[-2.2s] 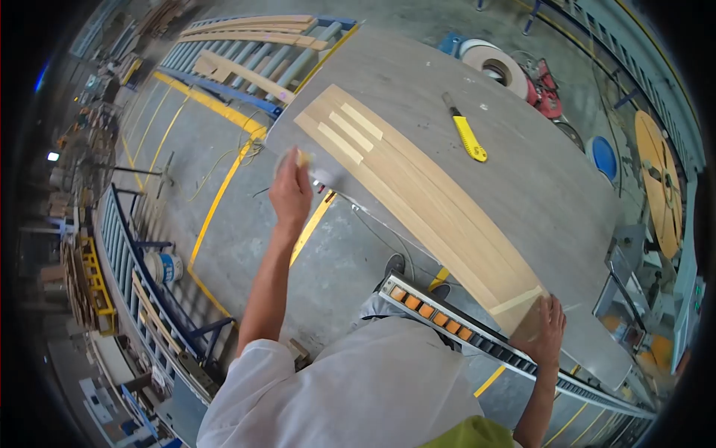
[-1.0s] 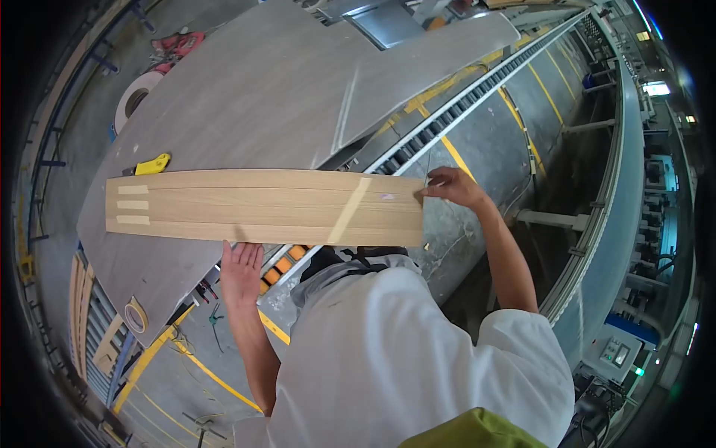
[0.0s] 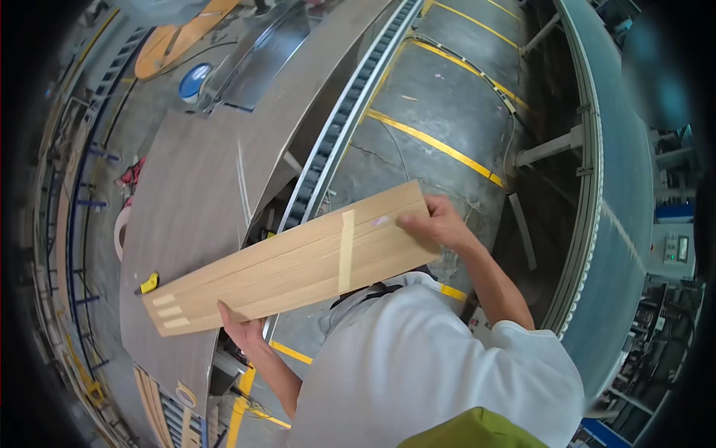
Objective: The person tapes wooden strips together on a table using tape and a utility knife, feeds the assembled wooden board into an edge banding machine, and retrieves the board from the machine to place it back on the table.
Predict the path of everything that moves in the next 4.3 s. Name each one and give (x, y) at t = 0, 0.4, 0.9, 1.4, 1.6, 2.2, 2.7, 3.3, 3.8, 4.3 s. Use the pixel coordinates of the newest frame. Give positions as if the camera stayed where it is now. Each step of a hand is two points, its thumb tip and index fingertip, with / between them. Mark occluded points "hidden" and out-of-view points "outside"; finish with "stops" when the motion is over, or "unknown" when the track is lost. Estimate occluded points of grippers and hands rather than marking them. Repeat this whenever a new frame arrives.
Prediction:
taped wooden board: (285, 272) (337, 196) (394, 124) (400, 89) (396, 88) (387, 82) (382, 70) (380, 67) (391, 52) (403, 36)
left hand: (217, 302)/(227, 292) (232, 254)/(238, 246) (333, 115)/(330, 119) (389, 63)/(395, 69) (398, 70)/(408, 84) (336, 48)/(303, 50) (335, 48)/(302, 50) (335, 45)/(303, 44) (350, 28)/(319, 24) (364, 12)/(337, 10)
right hand: (404, 219)/(401, 210) (445, 149)/(437, 144) (519, 126)/(512, 126) (540, 137)/(534, 138) (531, 131)/(524, 133) (532, 118)/(521, 129) (425, 68)/(426, 73) (425, 63)/(431, 69) (432, 46)/(439, 54) (439, 27)/(444, 35)

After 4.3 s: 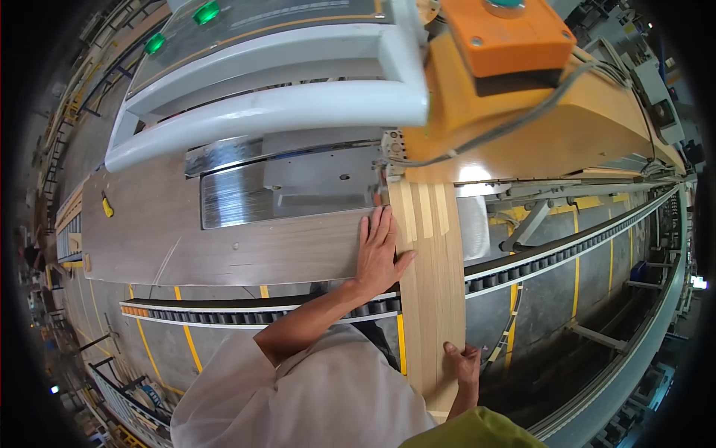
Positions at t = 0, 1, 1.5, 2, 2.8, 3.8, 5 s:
taped wooden board: (433, 291) (520, 288) (545, 263) (564, 246) (608, 271) (584, 222) (584, 222)
left hand: (411, 254)/(390, 216) (507, 237)/(494, 204) (539, 230)/(530, 200) (563, 228)/(554, 200) (583, 292)/(578, 275) (572, 330)/(567, 316) (611, 297)/(607, 290)
right hand: (447, 345)/(447, 347) (526, 319)/(523, 317) (545, 309)/(549, 321) (566, 294)/(563, 298) (606, 298)/(605, 295) (487, 375)/(477, 379) (563, 350)/(557, 352)

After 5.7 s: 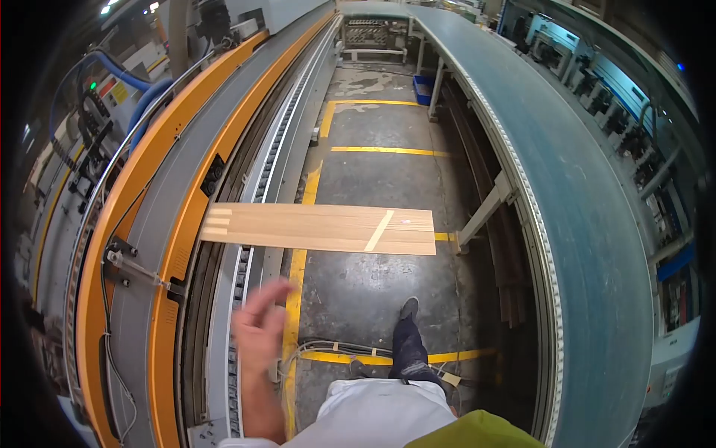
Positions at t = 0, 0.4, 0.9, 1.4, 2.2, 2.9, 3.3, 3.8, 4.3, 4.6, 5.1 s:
taped wooden board: (317, 227) (317, 227) (317, 227) (317, 227) (317, 227) (342, 104) (346, 95) (349, 85) (351, 75) stops
left hand: (284, 308)/(284, 284) (375, 94)/outside (502, 27)/outside unknown
right hand: (434, 400)/(436, 406) (458, 311)/(456, 316) (470, 282)/(470, 287) (465, 260)/(466, 267) (442, 200)/(442, 205) (413, 105)/(411, 110) (407, 100)/(410, 104) (406, 88)/(406, 94) (406, 78)/(406, 84) (399, 79)/(401, 83) (414, 71)/(414, 74)

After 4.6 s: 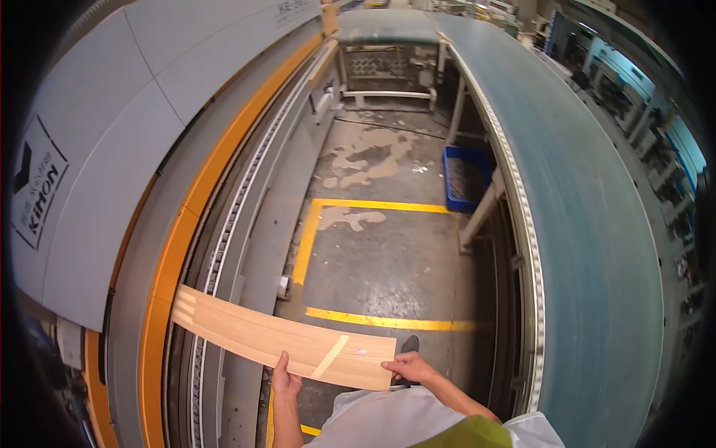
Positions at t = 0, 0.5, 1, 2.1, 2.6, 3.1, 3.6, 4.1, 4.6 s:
taped wooden board: (280, 343) (275, 315) (279, 288) (297, 238) (300, 221) (324, 190) (336, 167) (338, 158) (334, 146)
left hand: (284, 353)/(286, 347) (300, 322)/(302, 319) (307, 283)/(309, 282) (327, 210)/(330, 212) (330, 184)/(334, 185) (344, 160)/(346, 164) (354, 136)/(355, 142) (357, 119)/(357, 126) (367, 107)/(368, 112)
right hand: (383, 364)/(386, 370) (434, 302)/(431, 307) (444, 277)/(442, 284) (419, 195)/(419, 202) (440, 160)/(440, 165) (419, 137)/(418, 143) (403, 125)/(407, 127) (395, 113)/(397, 115) (394, 101)/(395, 103)

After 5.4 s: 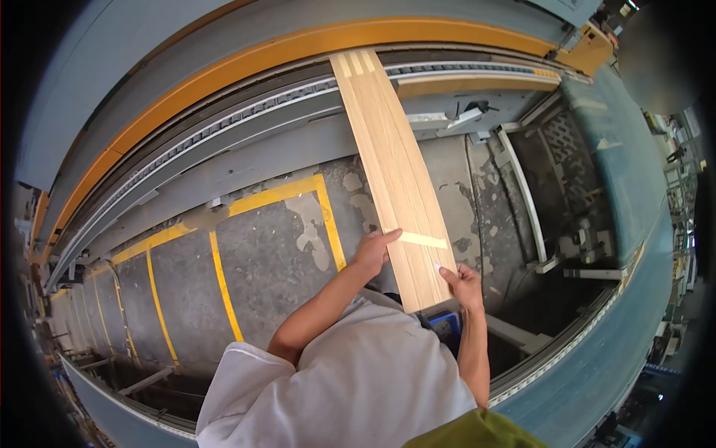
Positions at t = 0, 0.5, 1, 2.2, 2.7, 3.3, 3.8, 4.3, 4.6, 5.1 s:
taped wooden board: (396, 177) (437, 163) (475, 159) (533, 142) (553, 138) (572, 141) (585, 139) (592, 138) (597, 137) (603, 135)
left hand: (399, 231)/(403, 233) (444, 217)/(441, 221) (453, 164)/(454, 165) (527, 157)/(524, 159) (550, 154)/(545, 154) (566, 149)/(560, 149) (578, 146)/(576, 147) (579, 127)/(575, 128) (587, 128)/(584, 128) (593, 128)/(591, 129)
right hand: (441, 269)/(443, 271) (480, 255)/(481, 257) (509, 240)/(506, 240) (564, 217)/(560, 219) (584, 206)/(581, 209) (595, 199)/(590, 202) (608, 186)/(606, 195) (615, 184)/(613, 191) (617, 180)/(617, 189) (624, 175)/(625, 185)

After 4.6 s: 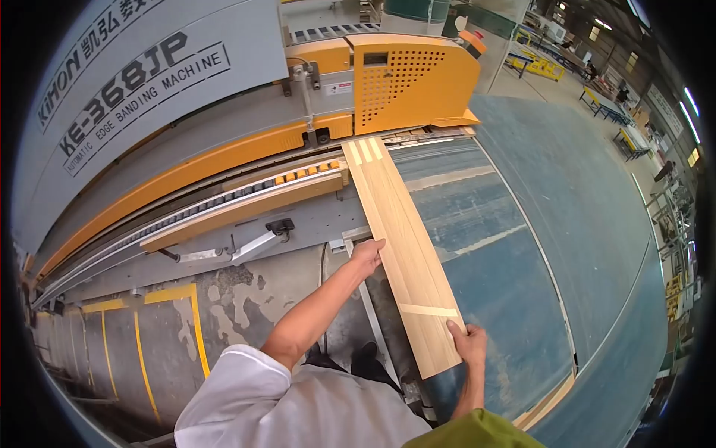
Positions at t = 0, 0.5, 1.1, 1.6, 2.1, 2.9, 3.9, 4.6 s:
taped wooden board: (407, 252) (443, 238) (473, 275) (345, 278) (129, 340) (77, 389) hidden hidden
left hand: (385, 239)/(388, 239) (425, 229)/(425, 229) (470, 274)/(471, 279) (349, 322)/(358, 304) (139, 366)/(140, 352) (75, 385)/(79, 386) unknown
right hand: (451, 324)/(458, 336) (490, 304)/(496, 319) (512, 381)/(515, 395) (467, 381)/(483, 376) (211, 350)/(217, 343) (79, 338)/(81, 331) (46, 316)/(45, 315) unknown

